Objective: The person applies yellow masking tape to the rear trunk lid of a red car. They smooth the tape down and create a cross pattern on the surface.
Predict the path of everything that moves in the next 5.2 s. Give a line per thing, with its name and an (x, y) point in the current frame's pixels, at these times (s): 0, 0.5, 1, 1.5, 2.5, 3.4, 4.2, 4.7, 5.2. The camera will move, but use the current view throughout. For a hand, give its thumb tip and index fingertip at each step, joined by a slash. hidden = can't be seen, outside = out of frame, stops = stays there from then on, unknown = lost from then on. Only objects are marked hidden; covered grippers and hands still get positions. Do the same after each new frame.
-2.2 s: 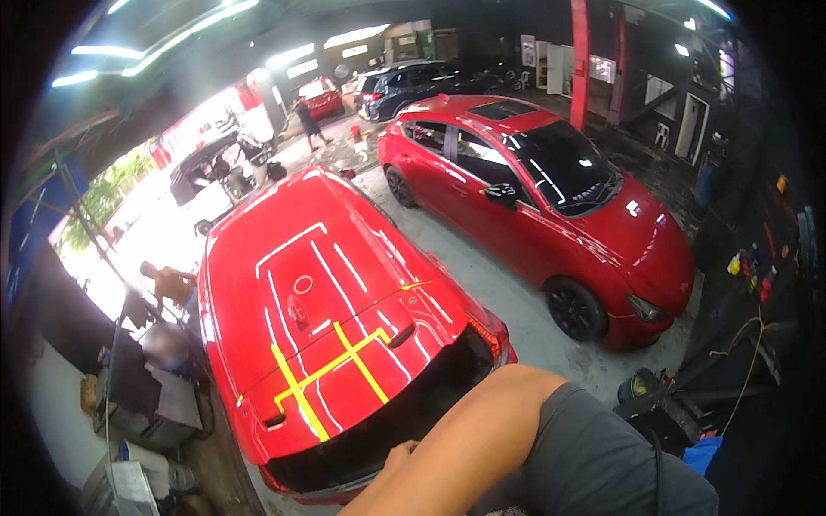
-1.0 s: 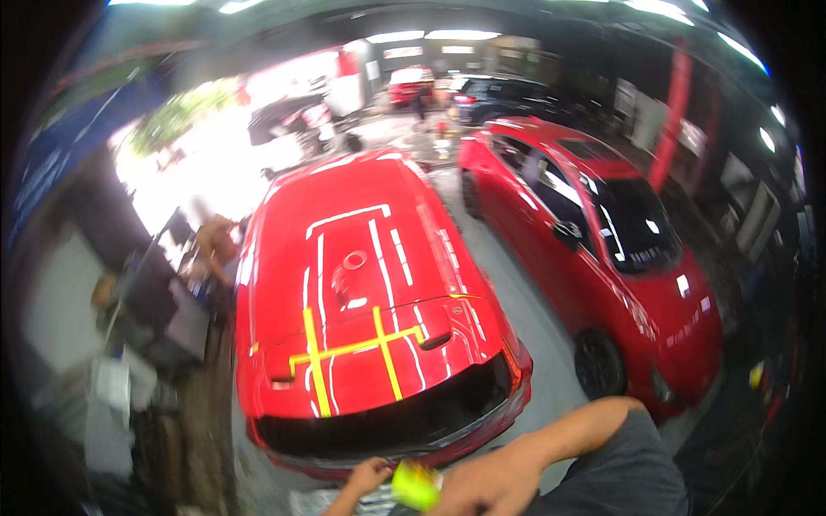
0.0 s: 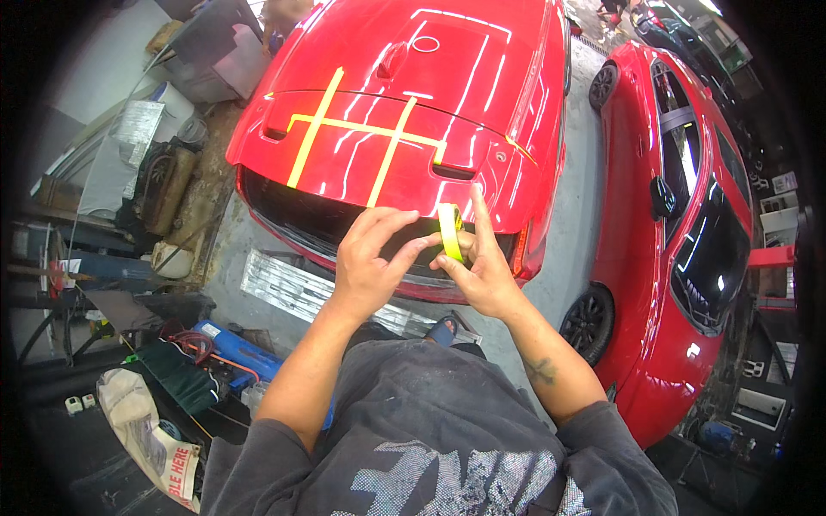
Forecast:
yellow masking tape roll: (450, 232) (418, 284) (446, 105) (424, 103) (422, 108) (435, 80) (441, 64) (541, 335) (508, 406)
strip of yellow masking tape: hidden hidden (395, 170) (387, 164) (394, 162) (396, 143) (398, 143) (396, 152) (396, 152)
left hand: (415, 241)/(411, 211) (396, 280)/(394, 281) (380, 229)/(381, 230) (383, 223)/(384, 223) (387, 216)/(367, 209) (442, 157)/(402, 133) (461, 124)/(416, 98) (423, 160)/(399, 132) (393, 238)/(358, 210)
right hand: (441, 258)/(475, 189) (428, 308)/(410, 254) (432, 124)/(452, 106) (416, 120)/(427, 105) (410, 130)/(426, 112) (424, 90)/(438, 78) (438, 61)/(450, 56) (534, 326)/(542, 338) (504, 400)/(508, 410)

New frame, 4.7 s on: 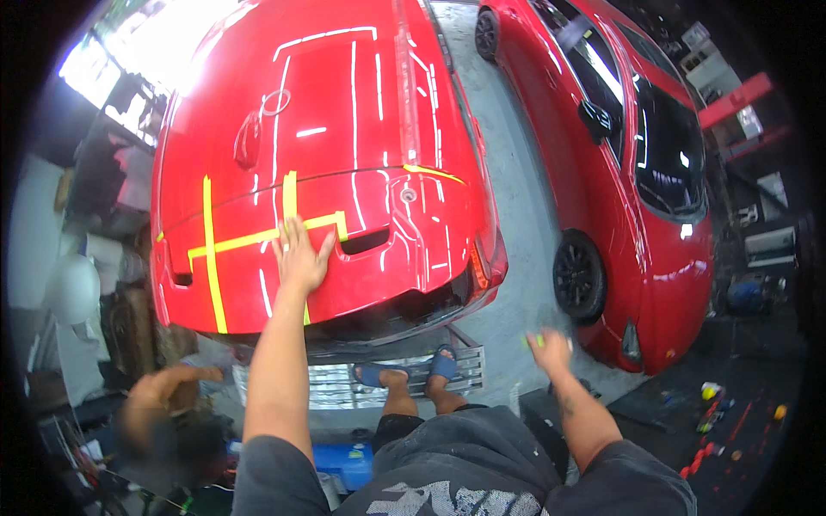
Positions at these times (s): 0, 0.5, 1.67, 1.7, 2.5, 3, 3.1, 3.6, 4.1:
yellow masking tape roll: (537, 341) (538, 409) (523, 425) (523, 426) (506, 422) (513, 483) (505, 500) (540, 462) (573, 418)
left hand: (329, 238)/(291, 219) (342, 333)/(296, 322) (276, 307)/(290, 307) (260, 309)/(274, 308) (230, 317)/(240, 313) (341, 362)/(345, 363) (357, 359)/(361, 360) (373, 335)/(375, 338) (288, 308)/(301, 309)
right hand: (526, 337)/(540, 342) (530, 407)/(539, 411) (525, 421)/(535, 426) (523, 422)/(533, 427) (505, 417)/(521, 418) (504, 484)/(520, 475) (497, 492)/(511, 484) (510, 466)/(512, 460) (571, 408)/(569, 407)

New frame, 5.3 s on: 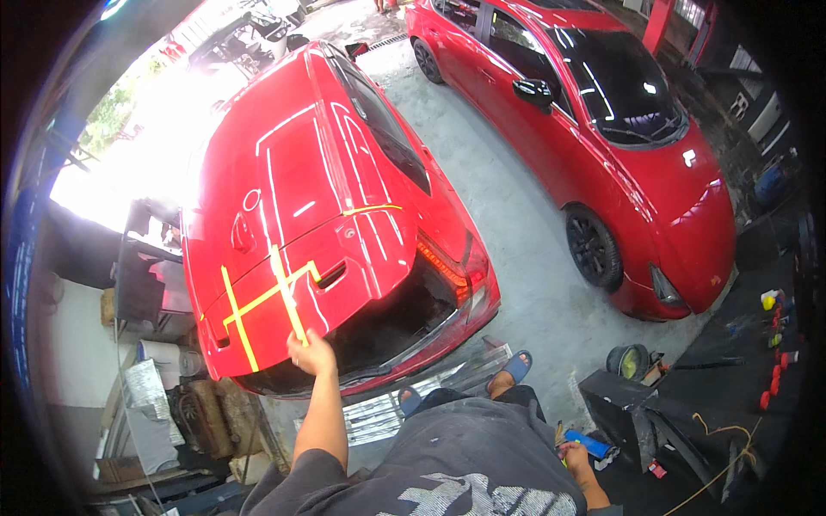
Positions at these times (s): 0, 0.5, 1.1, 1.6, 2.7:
yellow masking tape roll: (565, 459) (594, 466) (592, 407) (566, 422) (565, 455)
left hand: (308, 331)/(295, 335) (384, 249)/(337, 241) (360, 263)/(318, 251) (354, 256)/(315, 251) (361, 258)/(310, 252)
right hand: (564, 448)/(559, 447) (592, 452)/(589, 450) (581, 413)/(577, 415) (555, 423)/(551, 419) (561, 454)/(557, 448)

